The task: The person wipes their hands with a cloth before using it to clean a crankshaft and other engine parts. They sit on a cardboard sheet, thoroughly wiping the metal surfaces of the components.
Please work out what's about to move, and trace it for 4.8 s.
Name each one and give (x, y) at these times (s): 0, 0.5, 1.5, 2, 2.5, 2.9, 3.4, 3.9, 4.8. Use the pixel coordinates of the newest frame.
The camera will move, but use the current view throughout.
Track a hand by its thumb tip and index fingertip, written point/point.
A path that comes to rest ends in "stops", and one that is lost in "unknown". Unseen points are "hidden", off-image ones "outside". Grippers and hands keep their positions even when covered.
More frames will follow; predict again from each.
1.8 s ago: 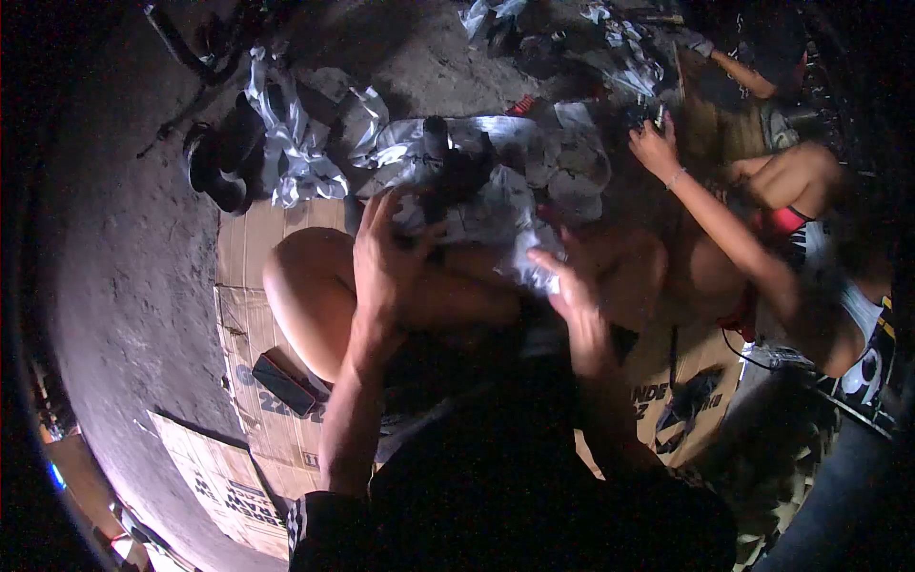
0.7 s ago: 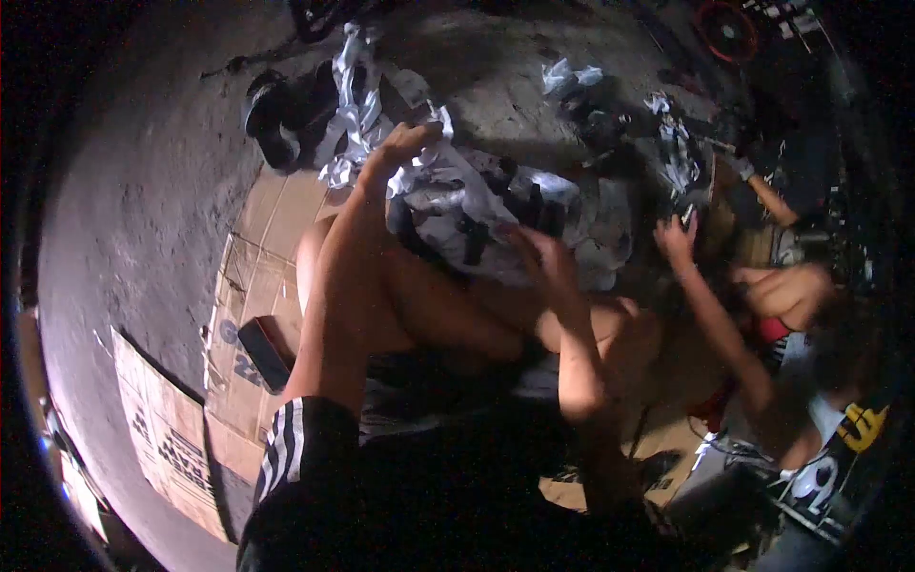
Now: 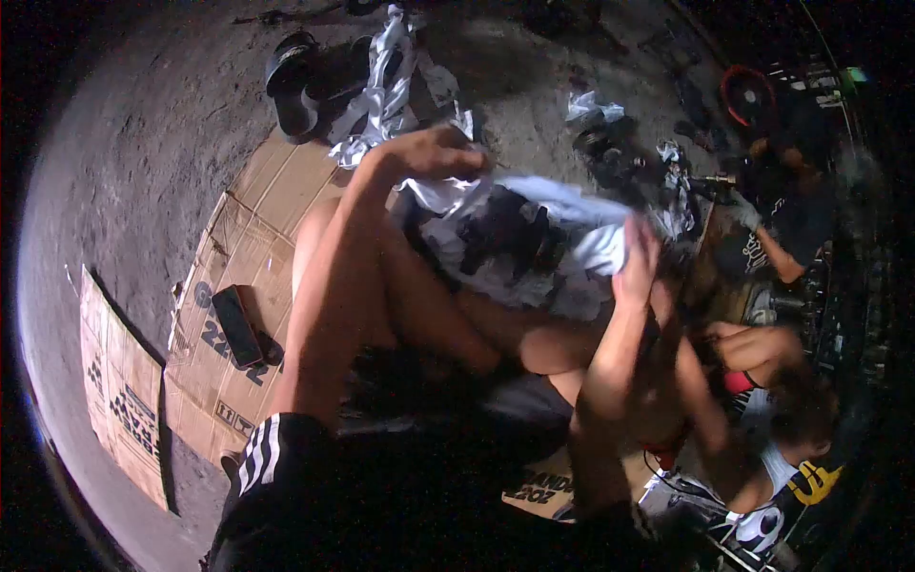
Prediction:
white wiping cloth: (572, 207) (546, 211) (581, 218) (508, 270) (505, 253) (537, 278) (532, 322) (524, 331) (524, 344)
left hand: (482, 171)/(472, 177) (461, 237)/(448, 225) (460, 242)/(464, 242) (466, 247)/(476, 245) (473, 237)/(478, 222) (529, 306)/(526, 273) (526, 372)/(523, 360) (524, 376)/(529, 364) (499, 343)/(485, 339)
right hand: (624, 222)/(615, 219) (553, 219)/(558, 213) (599, 200)/(601, 198) (527, 279)/(526, 260) (529, 254)/(523, 251) (555, 271)/(548, 263) (526, 214)/(530, 216) (542, 247)/(540, 240) (581, 324)/(576, 325)

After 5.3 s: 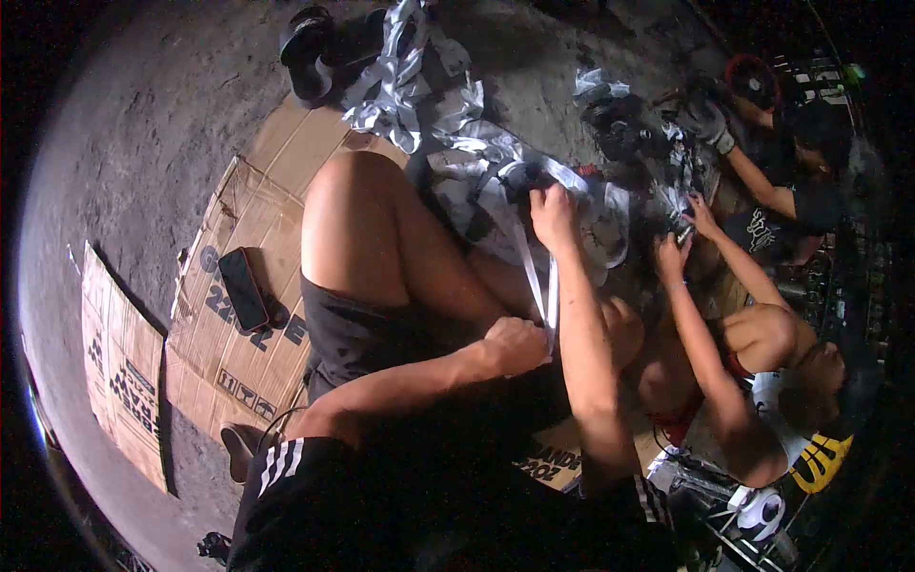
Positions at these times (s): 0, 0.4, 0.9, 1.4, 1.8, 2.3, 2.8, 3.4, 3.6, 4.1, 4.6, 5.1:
white wiping cloth: (543, 297) (543, 300) (553, 288) (516, 139) (512, 159) (348, 89) (530, 335) (575, 299) (599, 306) (591, 302) (546, 285) (552, 154)
dark metal crankshaft with connecting rod: (512, 200) (512, 200) (512, 200) (512, 200) (512, 200) (512, 200) (512, 200) (512, 200) (512, 200) (518, 194) (517, 187) (497, 183)
left hand: (544, 352)/(529, 351) (535, 321)/(516, 317) (525, 281)/(527, 299) (475, 80)/(463, 109) (433, 172)/(429, 146) (337, 76)/(339, 67) (548, 382)/(559, 351) (536, 206)/(532, 194) (528, 175)/(525, 168) (597, 183)/(590, 165) (577, 156)/(571, 148) (569, 124)/(569, 120)
right hand: (533, 190)/(541, 190) (561, 284)/(560, 277) (589, 246)/(586, 239) (605, 125)/(601, 104) (599, 115)/(594, 102) (375, 141)/(380, 132) (543, 328)/(518, 318) (576, 294)/(593, 281) (619, 294)/(608, 276) (617, 280)/(602, 275) (538, 300)/(548, 277) (556, 164)/(562, 150)

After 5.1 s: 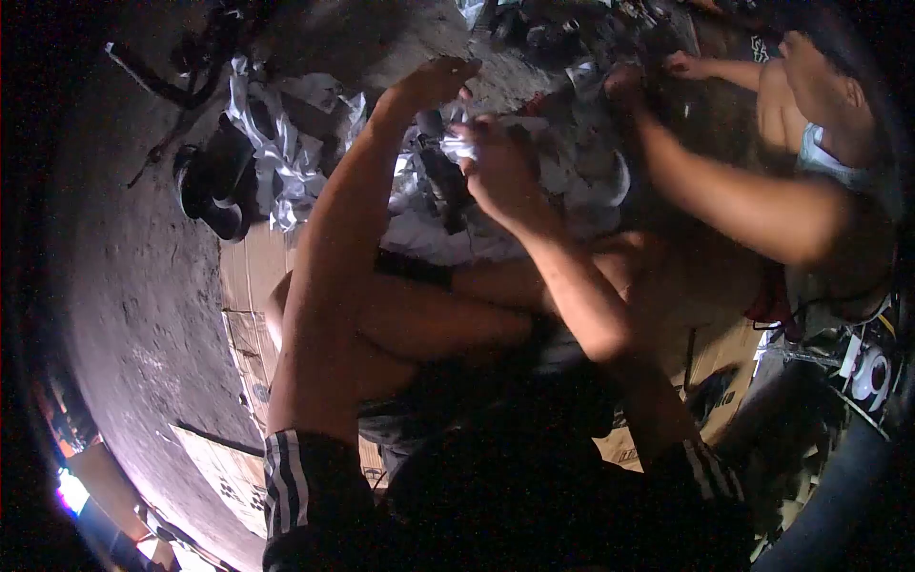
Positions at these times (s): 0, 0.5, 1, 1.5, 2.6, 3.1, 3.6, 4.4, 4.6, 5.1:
white wiping cloth: (459, 143) (461, 163) (460, 162) (463, 165) (480, 172) (499, 213) (583, 211) (490, 146) (484, 158) (491, 177)
dark metal crankshaft with connecting rod: (452, 174) (452, 177) (460, 180) (460, 181) (460, 162) (472, 161) (475, 181) (467, 196) (463, 204) (480, 165)
left hand: (470, 77)/(471, 69) (480, 85)/(477, 72) (489, 92)/(488, 79) (479, 83)/(474, 79) (471, 86)/(469, 73) (481, 93)/(475, 79) (489, 114)/(484, 94) (485, 100)/(481, 87) (481, 107)/(475, 100) (470, 71)/(468, 66)
right hand: (471, 151)/(467, 131) (470, 179)/(467, 154) (464, 173)/(458, 162) (473, 181)/(463, 165) (473, 183)/(483, 163) (492, 215)/(501, 196) (597, 183)/(595, 171) (483, 162)/(480, 154) (483, 169)/(480, 164) (488, 201)/(491, 182)

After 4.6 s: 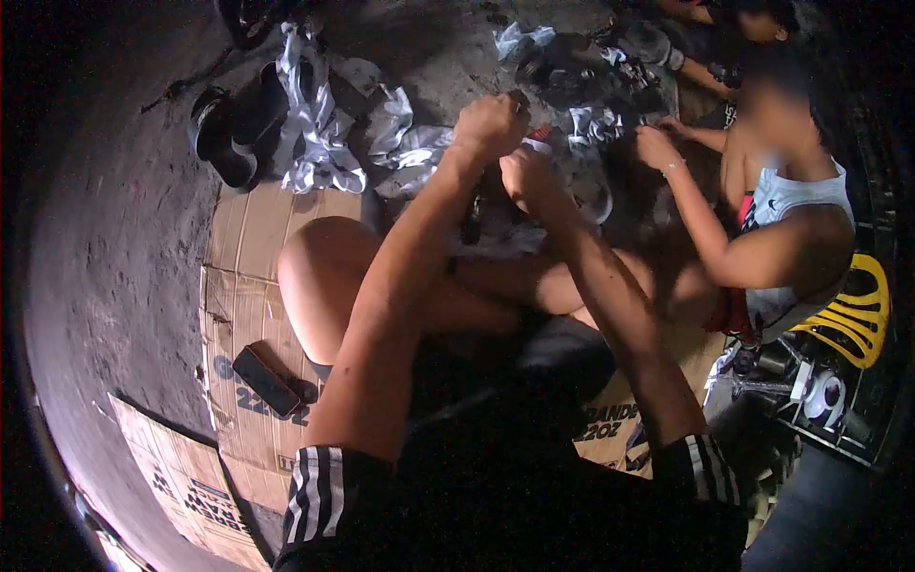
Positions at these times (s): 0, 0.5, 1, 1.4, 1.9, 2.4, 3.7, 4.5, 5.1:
white wiping cloth: (508, 160) (510, 177) (527, 210) (524, 234) (536, 219) (566, 218) (530, 168) (547, 171) (501, 179)
dark metal crankshaft with connecting rod: (486, 193) (497, 168) (488, 161) (485, 161) (515, 159) (508, 168) (531, 164) (513, 169) (513, 165)
left hand: (523, 116)/(514, 111) (509, 89)/(505, 86) (462, 109)/(467, 93) (458, 117)/(463, 104) (492, 119)/(489, 118) (546, 139)/(543, 146) (585, 109)/(566, 124) (581, 118)/(574, 123) (554, 129)/(556, 123)
right hand: (505, 169)/(502, 165) (505, 196)/(508, 182) (527, 217)/(518, 208) (534, 250)/(527, 234) (534, 221)/(547, 204) (565, 215)/(564, 211) (536, 185)/(545, 176) (541, 196)/(545, 169) (491, 203)/(496, 177)

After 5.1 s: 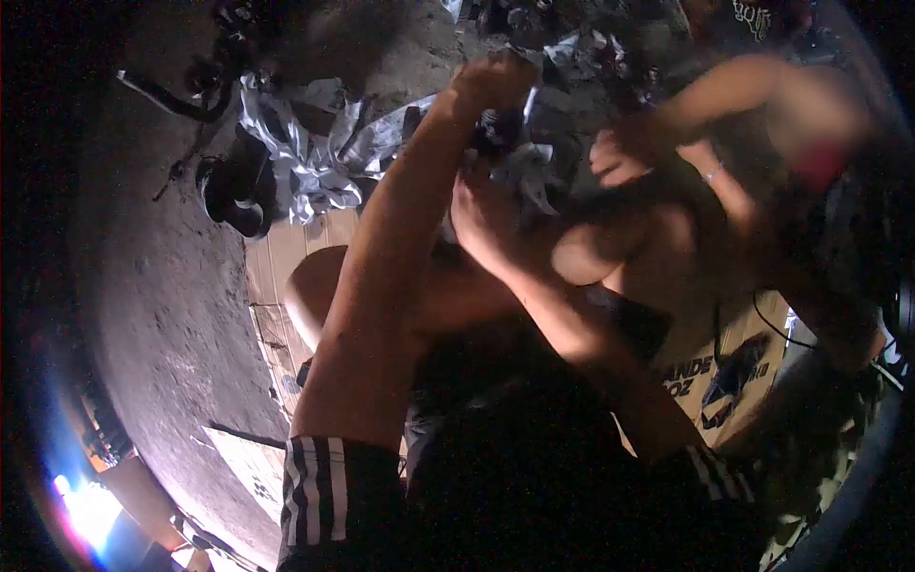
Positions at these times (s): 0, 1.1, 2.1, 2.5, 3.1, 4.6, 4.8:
white wiping cloth: (469, 157) hidden (461, 182) (466, 184) (480, 149) (473, 157) (475, 159)
left hand: (519, 80)/(521, 71) (532, 81)/(536, 64) (521, 76)/(530, 62) (520, 78)/(527, 66) (523, 86)/(534, 66) (529, 82)/(541, 64) (529, 80)/(534, 65)
right hand: (465, 186)/(464, 157) (473, 165)/(484, 122) (460, 173)/(460, 161) (480, 199)/(477, 171) (494, 164)/(488, 134) (469, 180)/(473, 144) (478, 166)/(472, 136)

